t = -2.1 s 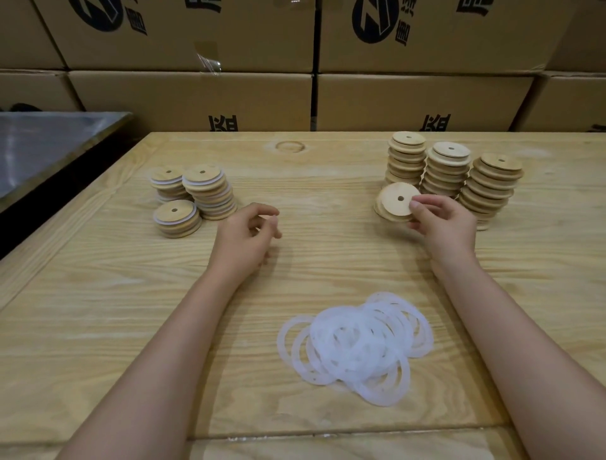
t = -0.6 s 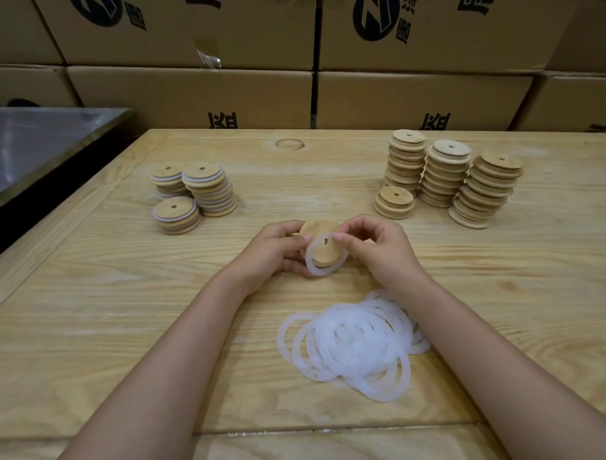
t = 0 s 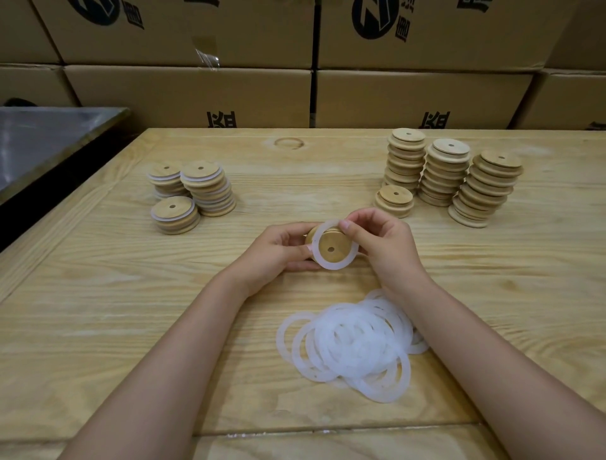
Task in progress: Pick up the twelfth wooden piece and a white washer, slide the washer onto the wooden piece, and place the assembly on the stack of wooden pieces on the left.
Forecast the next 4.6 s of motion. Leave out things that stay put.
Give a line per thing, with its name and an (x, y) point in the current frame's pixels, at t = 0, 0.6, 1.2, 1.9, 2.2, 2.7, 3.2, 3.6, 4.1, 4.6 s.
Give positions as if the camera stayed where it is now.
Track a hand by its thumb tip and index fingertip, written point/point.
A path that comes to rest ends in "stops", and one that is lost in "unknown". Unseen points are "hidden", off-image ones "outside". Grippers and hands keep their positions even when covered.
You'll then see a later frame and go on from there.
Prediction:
round wooden lid with hole: (330, 246) (327, 245) (322, 243) (316, 236) (314, 233) (315, 229) (312, 222) (320, 225) (312, 230) (315, 236)
translucent white ring washer: (334, 245) (329, 244) (324, 241) (317, 235) (315, 230) (316, 224) (313, 218) (321, 221) (312, 226) (315, 233)
left hand: (318, 250)/(334, 227) (321, 236)/(334, 226) (313, 234)/(325, 231) (305, 226)/(319, 223) (302, 221)/(316, 219) (303, 219)/(314, 214) (298, 211)/(310, 206) (313, 221)/(314, 214) (305, 215)/(316, 217) (317, 230)/(309, 221)
right hand: (338, 222)/(343, 226) (337, 225)/(340, 224) (342, 229)/(345, 232) (336, 236)/(338, 240) (334, 236)/(334, 242) (334, 232)/(334, 242) (332, 230)/(331, 239) (336, 232)/(337, 238) (335, 240)/(333, 245) (338, 238)/(337, 244)

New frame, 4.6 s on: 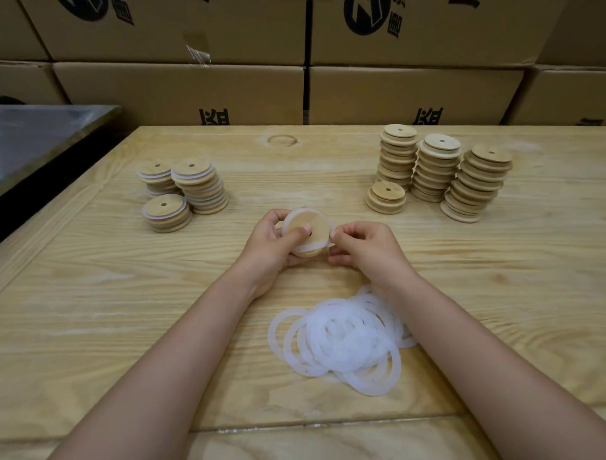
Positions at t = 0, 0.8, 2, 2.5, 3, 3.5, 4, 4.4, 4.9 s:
round wooden lid with hole: (307, 232) (300, 227) (305, 227) (304, 227) (305, 229) (306, 229) (315, 232) (317, 225) (319, 217)
translucent white ring washer: (307, 230) (300, 225) (305, 227) (304, 227) (306, 229) (307, 230) (315, 228) (317, 225) (319, 218)
left hand: (309, 226)/(301, 218) (296, 216)/(294, 210) (306, 224)/(293, 209) (301, 224)/(292, 214) (302, 229)/(302, 214) (311, 241)/(316, 219) (315, 238)/(306, 216) (312, 228)/(305, 225) (289, 215)/(296, 214)
right hand: (330, 234)/(329, 240) (323, 230)/(325, 237) (325, 228)/(325, 240) (326, 238)/(327, 243) (327, 235)/(325, 241) (323, 229)/(325, 228) (332, 227)/(323, 223) (339, 223)/(331, 221) (345, 216)/(337, 216)

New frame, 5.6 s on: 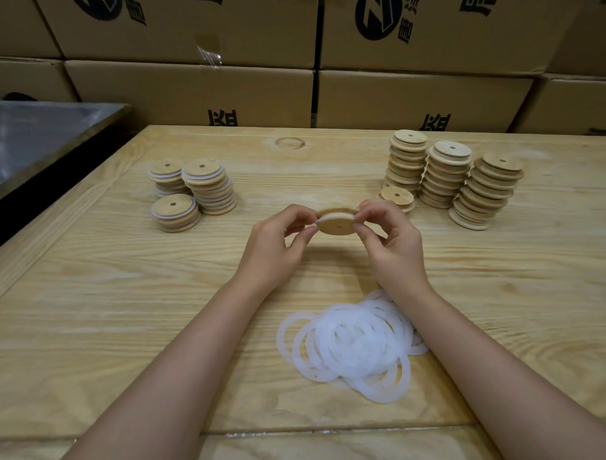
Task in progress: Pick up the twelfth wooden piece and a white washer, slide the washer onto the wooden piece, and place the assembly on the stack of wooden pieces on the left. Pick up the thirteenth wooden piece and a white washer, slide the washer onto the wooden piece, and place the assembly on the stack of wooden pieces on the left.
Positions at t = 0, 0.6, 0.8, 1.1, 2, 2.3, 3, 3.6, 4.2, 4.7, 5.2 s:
round wooden lid with hole: (337, 222) (336, 227) (337, 231) (336, 232) (335, 225) (325, 228) (153, 188) (171, 201) stops
translucent white ring washer: (337, 221) (335, 226) (335, 231) (335, 234) (335, 227) (325, 229) (153, 191) (171, 204) stops
round wooden lid with hole: (397, 196) (397, 196) (397, 196) (397, 196) (397, 196) (397, 196) (397, 196) (397, 196) (397, 196) (401, 212) (394, 216)
left hand: (311, 227)/(318, 221) (313, 230)/(315, 228) (310, 234)/(314, 232) (314, 234)/(315, 236) (314, 225)/(315, 228) (340, 256)/(317, 199) (175, 187)/(136, 180) (191, 201)/(147, 200) (186, 195)/(134, 188) (226, 203)/(227, 196) (277, 218)/(280, 215)
right hand: (356, 225)/(358, 218) (351, 226)/(358, 221) (352, 225)/(358, 220) (351, 225)/(359, 215) (343, 224)/(336, 222) (332, 232)/(332, 228) (333, 231)/(327, 235) (332, 238)/(326, 242) (379, 221)/(382, 207) (393, 228)/(399, 201) (379, 226)/(394, 205)

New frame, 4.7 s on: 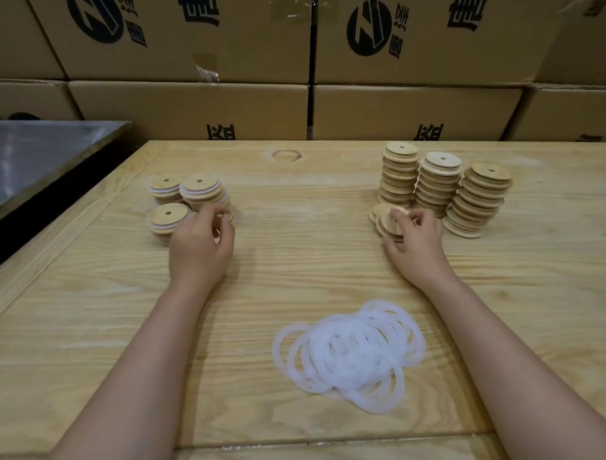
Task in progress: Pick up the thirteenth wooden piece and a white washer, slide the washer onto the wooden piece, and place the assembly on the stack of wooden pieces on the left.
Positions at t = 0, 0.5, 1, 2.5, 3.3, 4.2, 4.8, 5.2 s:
round wooden lid with hole: (394, 222) (387, 226) (316, 268) (320, 257) stops
left hand: (222, 217)/(223, 210) (273, 230)/(276, 228) (308, 257)/(311, 244) (317, 251)/(323, 234) (306, 243)/(301, 241) (299, 247)/(295, 250) (300, 253)/(296, 255) (306, 245)/(303, 234)
right hand: (387, 238)/(393, 211) (373, 236)/(388, 215) (311, 274)/(321, 253) (329, 239)/(333, 242) (335, 239)/(339, 240) (338, 242)/(339, 244) stops

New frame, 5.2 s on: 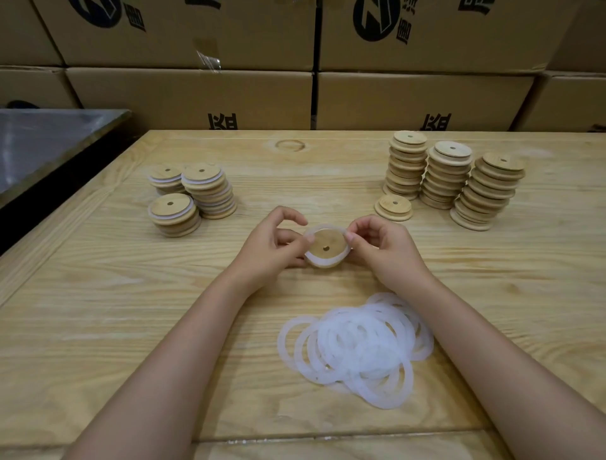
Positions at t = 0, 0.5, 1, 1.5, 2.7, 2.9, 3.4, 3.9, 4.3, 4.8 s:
round wooden lid with hole: (327, 248) (307, 246) (305, 237) (317, 239) (312, 239) (313, 238) (311, 234) (309, 231) (309, 228) (321, 232)
translucent white ring washer: (327, 245) (307, 243) (305, 235) (319, 240) (313, 239) (314, 237) (312, 234) (311, 232) (311, 229) (322, 234)
left hand: (312, 237)/(308, 225) (314, 230)/(317, 220) (306, 219)/(310, 214) (310, 234)/(311, 220) (302, 226)/(299, 226) (303, 226)/(298, 226) (298, 219)/(295, 221) (296, 218)/(288, 218) (295, 217)/(289, 215) (312, 231)/(313, 221)
right hand: (345, 236)/(345, 238) (326, 243)/(328, 247) (328, 237)/(329, 245) (336, 240)/(341, 241) (334, 237)/(333, 246) (334, 238)/(333, 244) (332, 235)/(332, 242) (332, 240)/(333, 245) (331, 237)/(329, 244) (342, 230)/(341, 235)

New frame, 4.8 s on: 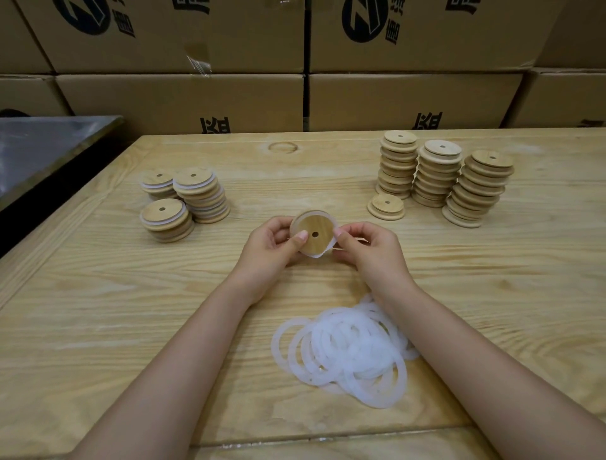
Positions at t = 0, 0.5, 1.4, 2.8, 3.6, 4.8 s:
round wooden lid with hole: (313, 233) (310, 240) (312, 236) (309, 237) (311, 224) (160, 201)
translucent white ring washer: (314, 235) (311, 241) (313, 237) (309, 238) (311, 225) (160, 204)
left hand: (304, 233)/(306, 223) (304, 236)/(305, 227) (304, 236)/(301, 229) (306, 234)/(322, 227) (304, 236)/(305, 222) (154, 212)/(146, 201)
right hand: (335, 231)/(334, 236) (334, 235)/(335, 238) (330, 239)/(332, 246) (329, 238)/(324, 231) (325, 234)/(331, 219) (332, 237)/(326, 238)

